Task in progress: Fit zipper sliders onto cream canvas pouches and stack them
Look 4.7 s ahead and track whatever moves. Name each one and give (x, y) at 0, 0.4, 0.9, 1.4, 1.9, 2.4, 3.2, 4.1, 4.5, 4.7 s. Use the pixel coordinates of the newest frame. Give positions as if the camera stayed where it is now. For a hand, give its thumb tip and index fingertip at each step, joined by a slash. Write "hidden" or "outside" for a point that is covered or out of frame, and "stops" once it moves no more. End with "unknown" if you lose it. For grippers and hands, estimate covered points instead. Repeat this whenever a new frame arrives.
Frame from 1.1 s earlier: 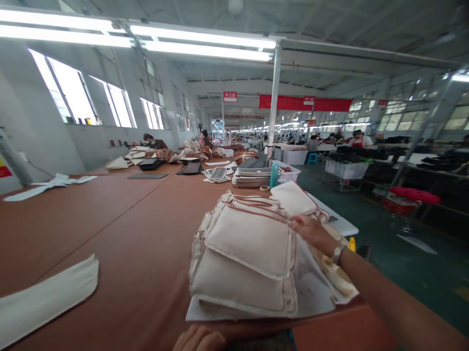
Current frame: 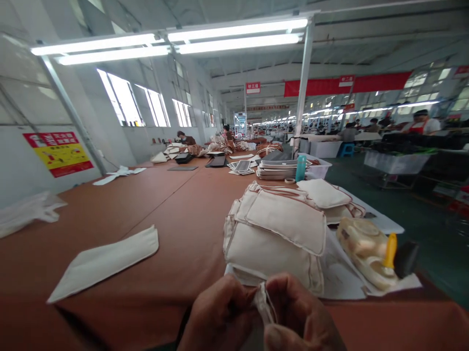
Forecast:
cream canvas pouch: (261, 322) (252, 342) (249, 331) outside outside outside outside outside outside outside
left hand: (256, 312)/(239, 321) (251, 318)/(249, 324) (238, 295)/(237, 308) (258, 323)/(251, 333) (256, 317)/(261, 333) (257, 295)/(264, 333) (276, 337)/outside (240, 337)/(228, 342) (255, 350)/(241, 350) outside/(243, 348)

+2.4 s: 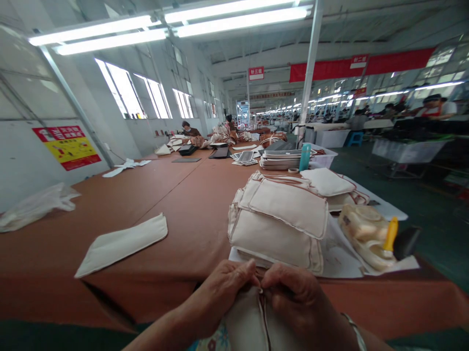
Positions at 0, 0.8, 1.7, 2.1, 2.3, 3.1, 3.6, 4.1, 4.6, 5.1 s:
cream canvas pouch: (258, 322) (271, 331) (244, 324) (229, 333) (241, 327) (257, 324) (263, 324) (267, 328) (266, 331) (266, 333)
left hand: (258, 266)/(264, 296) (274, 297)/(260, 309) (242, 297)/(232, 302) (255, 308)/(244, 309) (244, 317)/(245, 307) (250, 294)/(254, 295) (262, 299)/(258, 300) (253, 293)/(256, 303) (254, 290)/(260, 295) (268, 303)/(258, 305)
right hand: (271, 295)/(266, 300) (279, 301)/(287, 317) (269, 291)/(277, 293) (257, 303)/(257, 295) (254, 316)/(266, 306) (261, 288)/(260, 293) (267, 281)/(271, 293) (263, 287)/(271, 293) (265, 288)/(269, 294) (268, 292)/(269, 297)

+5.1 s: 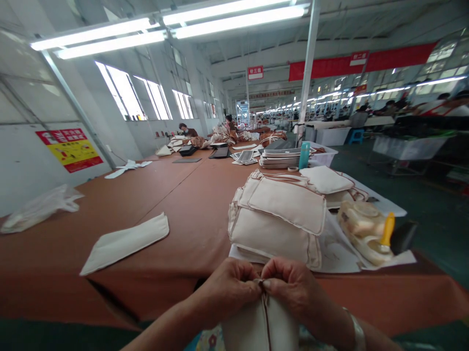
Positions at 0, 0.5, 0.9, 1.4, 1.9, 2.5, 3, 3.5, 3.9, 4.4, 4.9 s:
cream canvas pouch: (262, 322) (264, 327) (264, 326) (268, 329) (265, 324) (267, 322) (271, 329) (270, 333) (278, 341) (271, 337) (270, 338)
left hand: (264, 294)/(255, 296) (266, 284)/(259, 297) (261, 295)/(253, 301) (263, 299)/(257, 299) (261, 291)/(260, 301) (256, 298)/(258, 298) (253, 288)/(263, 295) (249, 291)/(256, 298) (255, 299)/(261, 309) (254, 281)/(260, 307) (268, 296)/(260, 311)
right hand: (265, 284)/(265, 289) (278, 300)/(266, 306) (281, 275)/(279, 297) (270, 286)/(276, 298) (272, 287)/(278, 297) (269, 279)/(275, 296) (260, 295)/(262, 301) (264, 298)/(264, 306) (282, 326)/(291, 323) (275, 306)/(271, 301) (276, 308)/(273, 303)

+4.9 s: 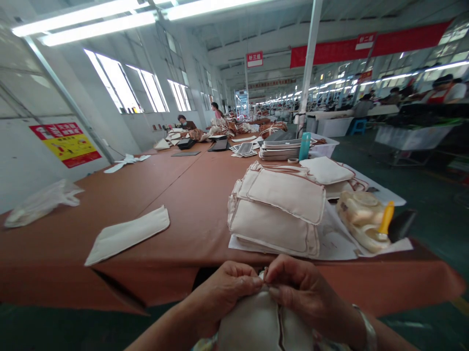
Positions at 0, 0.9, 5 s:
cream canvas pouch: (266, 322) (266, 318) (334, 169)
cream canvas pouch: (285, 194) (285, 194) (249, 271)
left hand: (265, 283)/(257, 296) (261, 270)/(255, 299) (251, 269)/(240, 282)
right hand: (272, 294)/(270, 289) (271, 290)/(278, 299) unknown

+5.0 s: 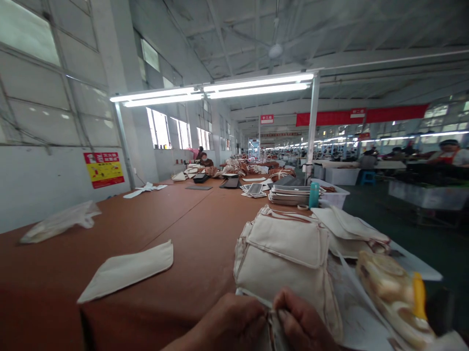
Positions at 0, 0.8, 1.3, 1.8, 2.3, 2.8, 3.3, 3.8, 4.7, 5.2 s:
cream canvas pouch: (268, 333) outside outside outside outside outside outside outside outside outside
left hand: (274, 327)/(260, 344) (275, 330)/(272, 339) (275, 343)/(278, 350) (277, 338)/(277, 348) outside outside (285, 342)/outside outside outside outside

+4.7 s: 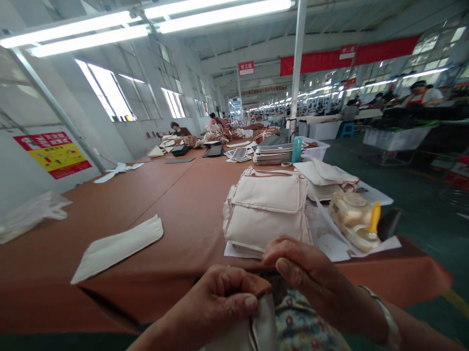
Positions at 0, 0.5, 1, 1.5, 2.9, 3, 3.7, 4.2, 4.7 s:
cream canvas pouch: (248, 326) (254, 322) (213, 323) (202, 337) (240, 304) (239, 306) (252, 303) (258, 310) (263, 313)
left hand: (258, 305)/(249, 318) (248, 315)/(228, 315) (231, 286)/(214, 312) (229, 301)/(225, 300) (242, 289)/(241, 292) (241, 292)/(242, 296) (243, 287)/(244, 292) (246, 283)/(244, 298) (252, 291)/(250, 301)
right hand: (280, 271)/(274, 283) (270, 286)/(279, 298) (247, 300)/(250, 295) (229, 300)/(220, 288) (256, 269)/(251, 275) (258, 265)/(255, 272) (252, 267)/(259, 276) (252, 279)/(256, 281) (262, 281)/(261, 286)

